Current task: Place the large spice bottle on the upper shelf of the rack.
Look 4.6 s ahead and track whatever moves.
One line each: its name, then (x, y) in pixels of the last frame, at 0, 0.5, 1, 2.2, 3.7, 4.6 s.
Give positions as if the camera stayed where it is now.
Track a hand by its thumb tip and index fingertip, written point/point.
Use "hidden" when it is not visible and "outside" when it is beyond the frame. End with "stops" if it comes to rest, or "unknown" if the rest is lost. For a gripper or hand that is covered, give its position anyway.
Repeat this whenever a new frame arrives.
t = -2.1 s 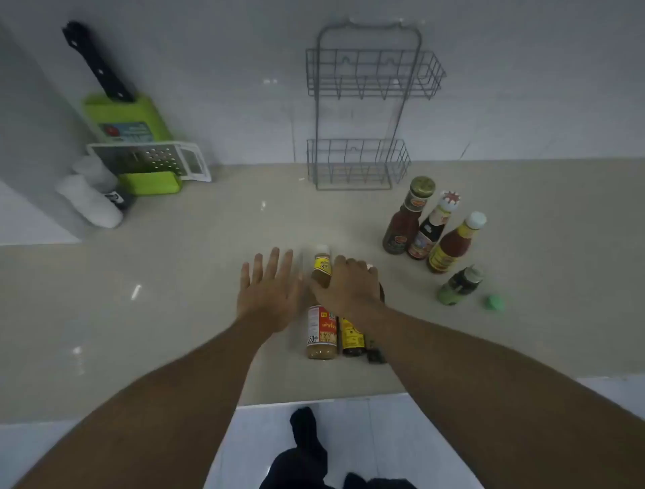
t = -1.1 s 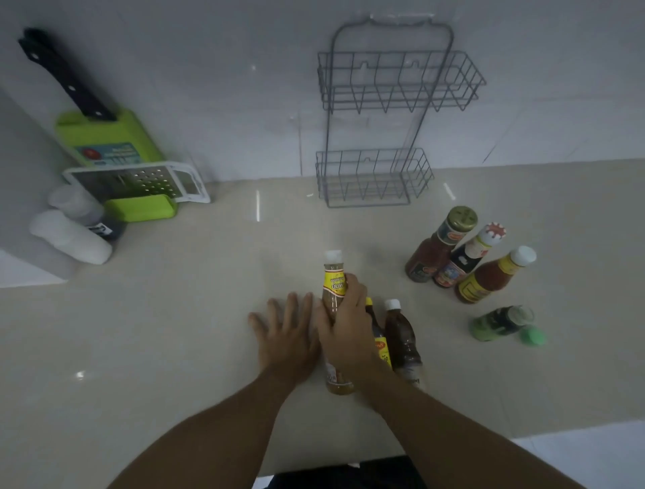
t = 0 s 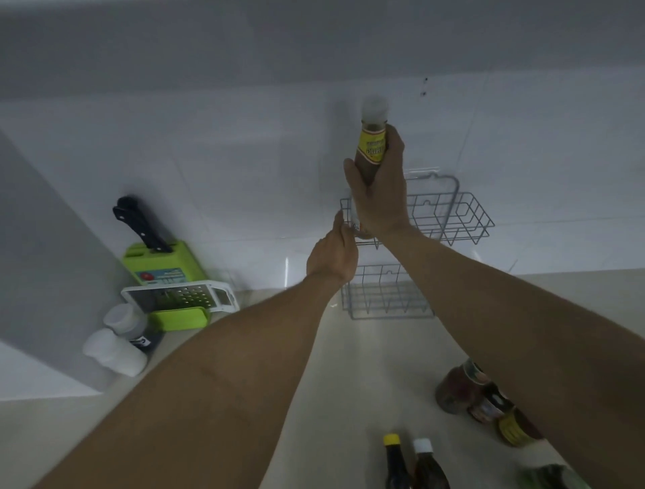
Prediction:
tall brown sauce bottle with yellow and red labels: (369, 169) (366, 185) stops
Maggi sauce bottle with yellow cap: (398, 476) (398, 476) (398, 476) outside (422, 195) (392, 199)
left hand: (341, 224)/(336, 210) (346, 230)/(343, 217) (345, 238)/(342, 233) (368, 411)/(355, 377) (358, 241)/(340, 215) (351, 229)/(341, 208)
right hand: (350, 161)/(384, 128) (341, 213)/(371, 198) (340, 214)/(368, 212) (377, 441)/(405, 439) (427, 157)/(440, 159) (382, 200)/(400, 179)

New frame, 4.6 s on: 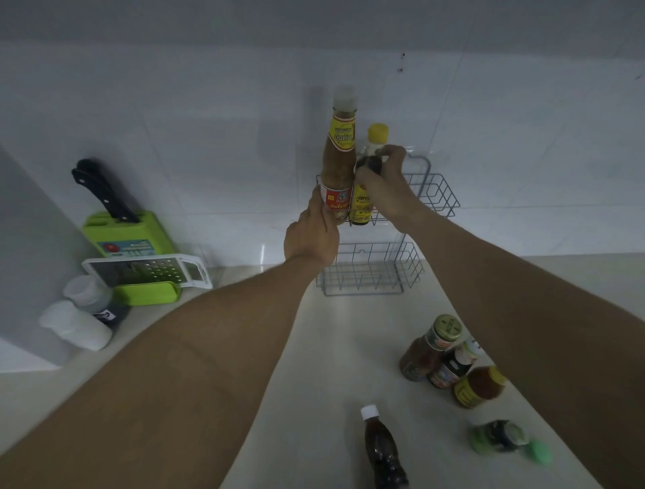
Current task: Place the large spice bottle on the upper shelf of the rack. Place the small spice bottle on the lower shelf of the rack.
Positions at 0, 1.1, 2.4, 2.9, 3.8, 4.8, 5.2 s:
large dark sauce bottle with white cap: (383, 454) (382, 481) (409, 136) (392, 171) stops
red sauce bottle with gold cap: (427, 351) (427, 351) (427, 351) (427, 351) (427, 351) (446, 353) (430, 341)
left hand: (325, 203)/(317, 183) (347, 406)/(342, 368) (331, 202)/(322, 184) (329, 203)/(320, 184) (334, 204)/(323, 185) (438, 369)/(439, 354) (424, 334)/(409, 336)
right hand: (356, 175)/(374, 155) (355, 418)/(381, 404) (423, 92)/(416, 99) (402, 139)/(394, 146) (405, 143)/(378, 170) (433, 339)/(430, 317) (409, 313)/(428, 308)

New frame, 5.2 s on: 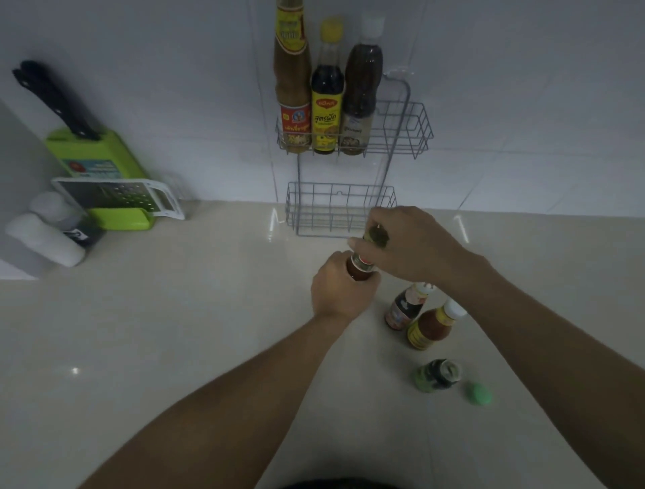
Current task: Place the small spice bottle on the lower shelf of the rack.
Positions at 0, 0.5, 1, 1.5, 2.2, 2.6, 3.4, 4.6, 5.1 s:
red sauce bottle with gold cap: (360, 266) (353, 260) (354, 270) (353, 269) (339, 253) (329, 191) (297, 186) (299, 194) (299, 194)
small dark bottle with red-and-white cap: (408, 305) (408, 305) (408, 305) (408, 305) (408, 305) (408, 305) (408, 305) (407, 305) (386, 282)
left hand: (375, 271)/(360, 272) (371, 264)/(360, 267) (371, 278)/(360, 281) (369, 277)/(360, 277) (364, 247)/(341, 251) (312, 229)/(302, 228) (303, 220)/(297, 206) (415, 330)/(413, 298) (397, 306)/(390, 287)
right hand: (349, 241)/(373, 239) (339, 221)/(355, 228) (346, 226)/(376, 245) (338, 229)/(374, 247) (323, 251)/(324, 244) (319, 186)/(325, 171) (288, 179)/(297, 175) (398, 293)/(411, 282) (381, 246)/(394, 256)

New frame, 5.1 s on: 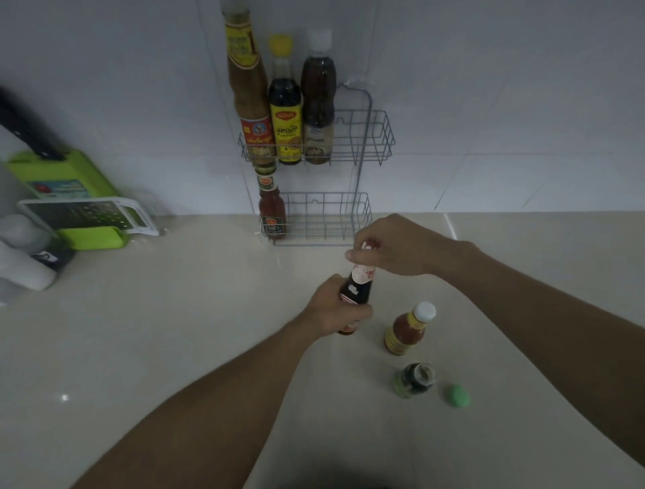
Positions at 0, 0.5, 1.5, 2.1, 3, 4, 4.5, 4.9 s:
small dark bottle with red-and-white cap: (356, 288) (339, 278) (333, 278) (333, 285) (302, 204) (295, 202) stops
left hand: (369, 311)/(363, 293) (352, 300)/(346, 296) (351, 298)/(344, 289) (346, 303)/(333, 301) (310, 248)/(277, 220) (292, 249)/(266, 211) (330, 284)/(319, 257) (400, 355)/(402, 320)
right hand: (347, 253)/(362, 262) (329, 221)/(362, 239) (329, 220)/(346, 243) (338, 234)/(350, 240) (294, 213)/(298, 197) (285, 211)/(296, 199) (318, 227)/(328, 210) (392, 316)/(404, 299)

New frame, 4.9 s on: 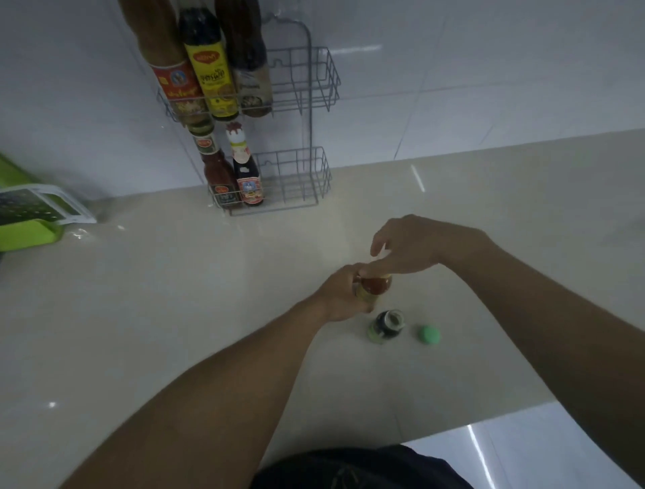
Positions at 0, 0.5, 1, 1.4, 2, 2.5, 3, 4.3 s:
small orange sauce bottle with white cap: (374, 284) (344, 265) (303, 257) (301, 252) (294, 246) (294, 250) (287, 194) (270, 166)
left hand: (372, 307)/(372, 273) (364, 287)/(350, 274) (323, 277)/(317, 265) (322, 269)/(314, 258) (313, 266)/(303, 254) (317, 264)/(303, 256) (309, 219)/(288, 200) (259, 208)/(214, 183)
right hand: (358, 270)/(370, 252) (337, 225)/(365, 240) (272, 200)/(314, 214) (269, 196)/(311, 210) (285, 187)/(315, 205) (281, 201)/(317, 215) (274, 201)/(279, 199) (260, 175)/(272, 163)

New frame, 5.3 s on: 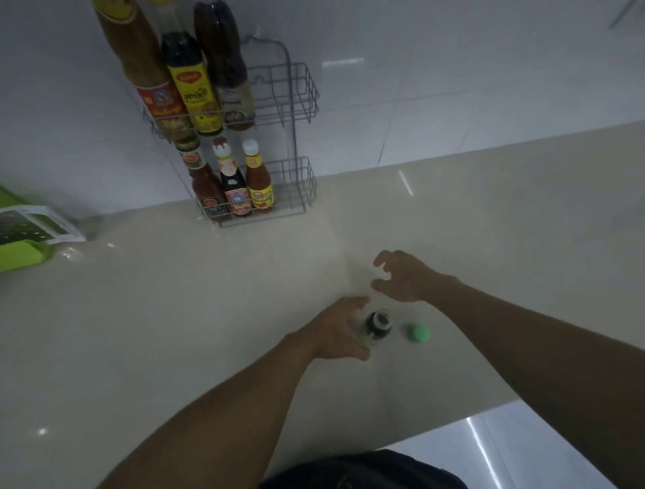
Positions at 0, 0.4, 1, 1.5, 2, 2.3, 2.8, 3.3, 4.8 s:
small dark bottle with green label: (376, 327) (371, 329) (309, 268) (284, 253) (286, 245) (283, 245) (286, 243) (286, 238) (288, 231)
green bottle cap: (419, 333) (410, 334) (329, 245) (291, 221) hidden hidden hidden hidden (291, 208)
left hand: (369, 354)/(365, 298) (376, 342)/(375, 326) (322, 284)/(311, 272) (297, 266)/(286, 258) (302, 261)/(295, 252) (300, 260)/(291, 254) (299, 261)/(294, 250) (300, 257)/(295, 247) (305, 242)/(290, 234)
right hand: (370, 282)/(376, 265) (403, 344)/(403, 325) (317, 240)/(315, 236) (278, 230)/(293, 230) (273, 213)/(296, 223) (261, 210)/(289, 226) (276, 207)/(301, 217) (276, 204)/(297, 215) (276, 230)/(282, 222)

